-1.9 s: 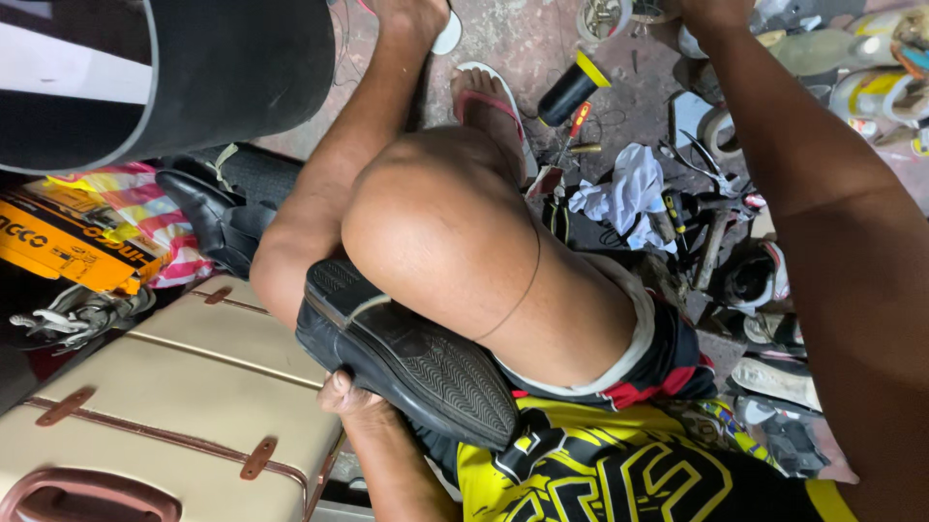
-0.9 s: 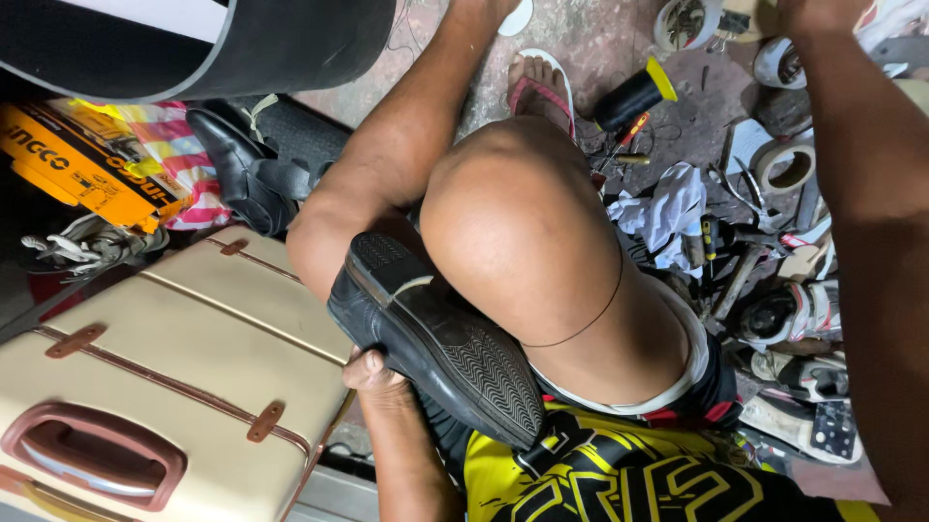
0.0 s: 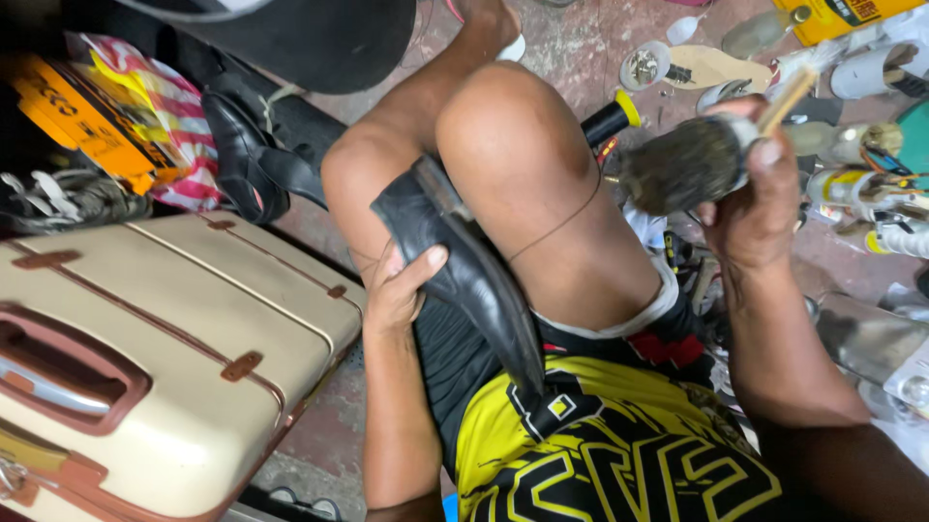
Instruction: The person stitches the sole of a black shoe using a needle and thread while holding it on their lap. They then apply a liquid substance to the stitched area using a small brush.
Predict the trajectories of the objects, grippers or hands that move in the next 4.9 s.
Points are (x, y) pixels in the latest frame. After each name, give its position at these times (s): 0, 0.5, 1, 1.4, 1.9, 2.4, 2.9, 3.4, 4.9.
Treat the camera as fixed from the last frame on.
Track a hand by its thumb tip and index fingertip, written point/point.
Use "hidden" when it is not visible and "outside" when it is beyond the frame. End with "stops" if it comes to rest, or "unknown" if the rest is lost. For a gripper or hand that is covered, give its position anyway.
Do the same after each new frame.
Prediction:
black leather shoe: (462, 268) (434, 220) (434, 220) (434, 220) (434, 220) (434, 220) (470, 268) (440, 274) (398, 262)
crusty glass glue jar: (685, 164) (560, 234) (503, 305) (522, 315) (454, 259) (460, 239) (523, 184) (524, 151) (476, 158)
white jar lid: (743, 142) (598, 204) (517, 279) (643, 212) (655, 99) (678, 156) stops
wooden applicator stick: (784, 103) (628, 189) (523, 282) (615, 162) (676, 83) (659, 93) (632, 109) (580, 140) (520, 272)
left hand: (439, 255)/(438, 220) (412, 280)/(357, 254) (547, 324)/(479, 239) (544, 366)/(529, 286) (480, 267)/(451, 190) (483, 249)/(447, 165) (432, 242)/(384, 218) (447, 286)/(440, 279) (492, 336)/(477, 308)
right hand: (771, 144)/(715, 126) (596, 234)/(576, 187) (511, 308)/(513, 236) (591, 259)/(593, 197) (645, 106)/(669, 88) (576, 253)/(573, 151) (525, 236)/(546, 134) (527, 204)/(536, 107) (512, 323)/(489, 278)

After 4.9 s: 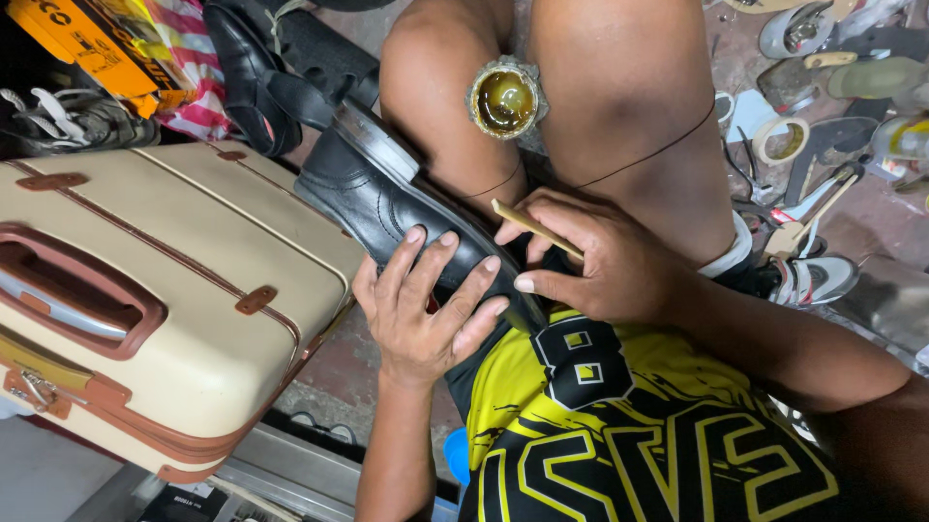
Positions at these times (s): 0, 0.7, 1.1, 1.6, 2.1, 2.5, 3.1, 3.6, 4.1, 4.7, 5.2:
wooden applicator stick: (537, 229) (532, 220) (544, 219) (687, 48) (533, 103) (523, 110) (692, 169) (629, 311) (614, 319) (582, 326) (596, 336)
left hand: (504, 297)/(490, 267) (498, 295)/(502, 274) (503, 299)/(501, 277) (503, 297)/(497, 283) (507, 293)/(498, 288) (506, 292)/(499, 289) (507, 289)/(498, 285) (509, 289)/(498, 287) (507, 287)/(497, 284) (509, 288)/(499, 276) (511, 286)/(502, 275)
right hand: (527, 284)/(504, 235) (519, 274)/(500, 225) (539, 246)/(518, 224) (616, 78)/(614, 68) (518, 110)/(512, 82) (513, 109)/(506, 91) (741, 181)/(697, 181) (606, 303)/(605, 289) (596, 311)/(588, 290) (575, 321)/(556, 296) (590, 336)/(582, 316)

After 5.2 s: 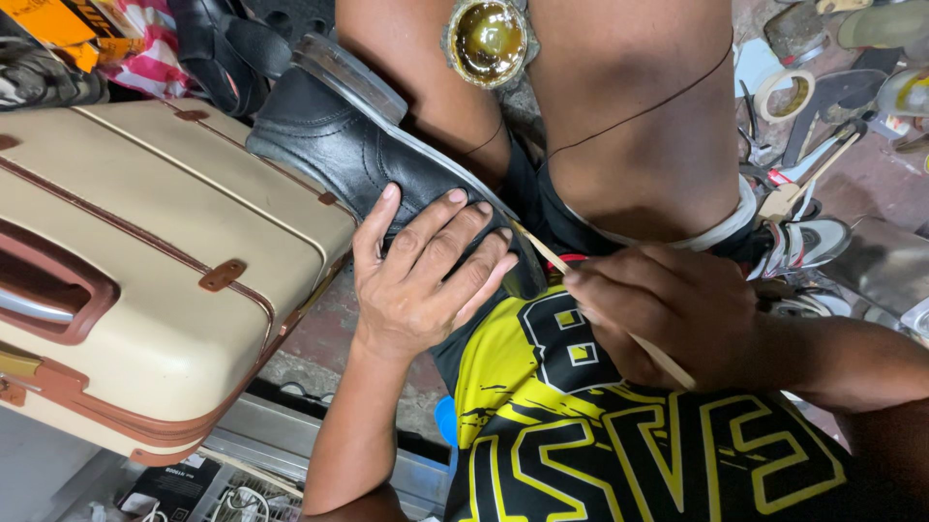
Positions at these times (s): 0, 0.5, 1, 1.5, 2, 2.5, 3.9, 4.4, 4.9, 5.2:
wooden applicator stick: (602, 304) (602, 301) (599, 312) (605, 304) (566, 280) (564, 286) (585, 299) (579, 290) (558, 267) (589, 254)
right hand: (594, 305)/(588, 283) (589, 293)/(586, 277) (584, 308)/(583, 286) (585, 294)/(586, 277) (555, 285)/(545, 258) (563, 319)/(559, 286) (591, 327)/(582, 298) (582, 310)/(579, 285) (564, 285)/(559, 261) (570, 253)/(572, 226)

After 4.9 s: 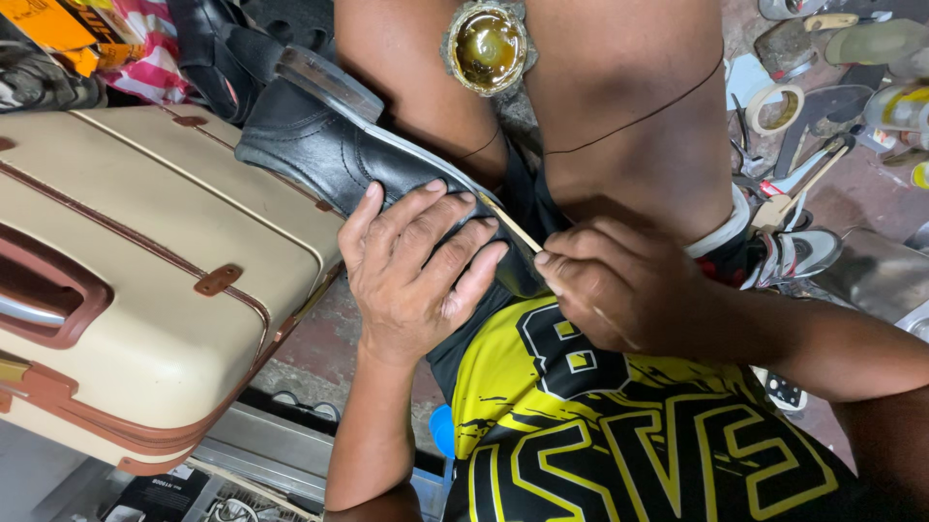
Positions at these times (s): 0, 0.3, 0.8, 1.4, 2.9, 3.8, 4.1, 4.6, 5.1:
black leather shoe: (374, 157) (374, 156) (378, 171) (371, 174) (380, 221) (389, 208) (392, 216) (403, 227) (397, 251)
crusty glass glue jar: (488, 48) (488, 48) (488, 48) (488, 48) (488, 48) (488, 48) (488, 48) (488, 48) (502, 93)
white jar lid: hidden hidden hidden hidden (726, 73) (692, 77) (726, 17) (568, 59) (502, 107)
wooden applicator stick: (553, 267) (583, 252) (582, 225) (495, 179) hidden (662, 139) hidden hidden hidden
left hand: (500, 245)/(485, 229) (502, 246)/(487, 229) (481, 250)/(419, 225) (492, 244)/(430, 205) (293, 254)/(264, 212) (326, 240)/(319, 190) (322, 241)/(322, 194) (364, 253)/(346, 204) (402, 283)/(386, 229)
right hand: (559, 284)/(554, 260) (564, 251)/(566, 223) (521, 267)/(524, 241) (470, 175)/(484, 164) (666, 147)/(669, 142) (682, 83)/(706, 54) outside/(712, 22) (595, 103)/outside (512, 131)/(472, 45)

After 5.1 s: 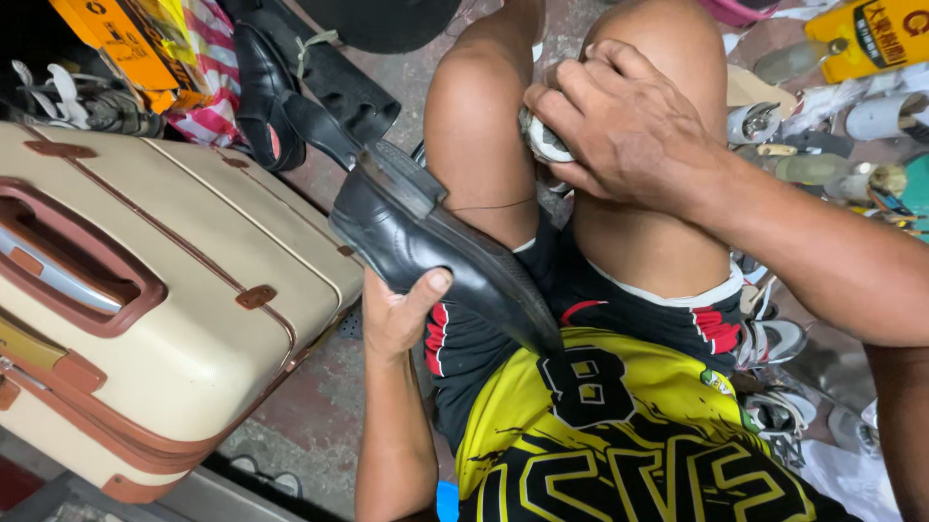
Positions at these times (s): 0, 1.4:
black leather shoe: (443, 249) (553, 139)
crusty glass glue jar: (540, 138) (549, 279)
white jar lid: (550, 139) (647, 252)
left hand: (443, 277)/(431, 234) (565, 293)/(556, 243)
right hand: (550, 163)/(531, 93) (634, 306)/(599, 192)

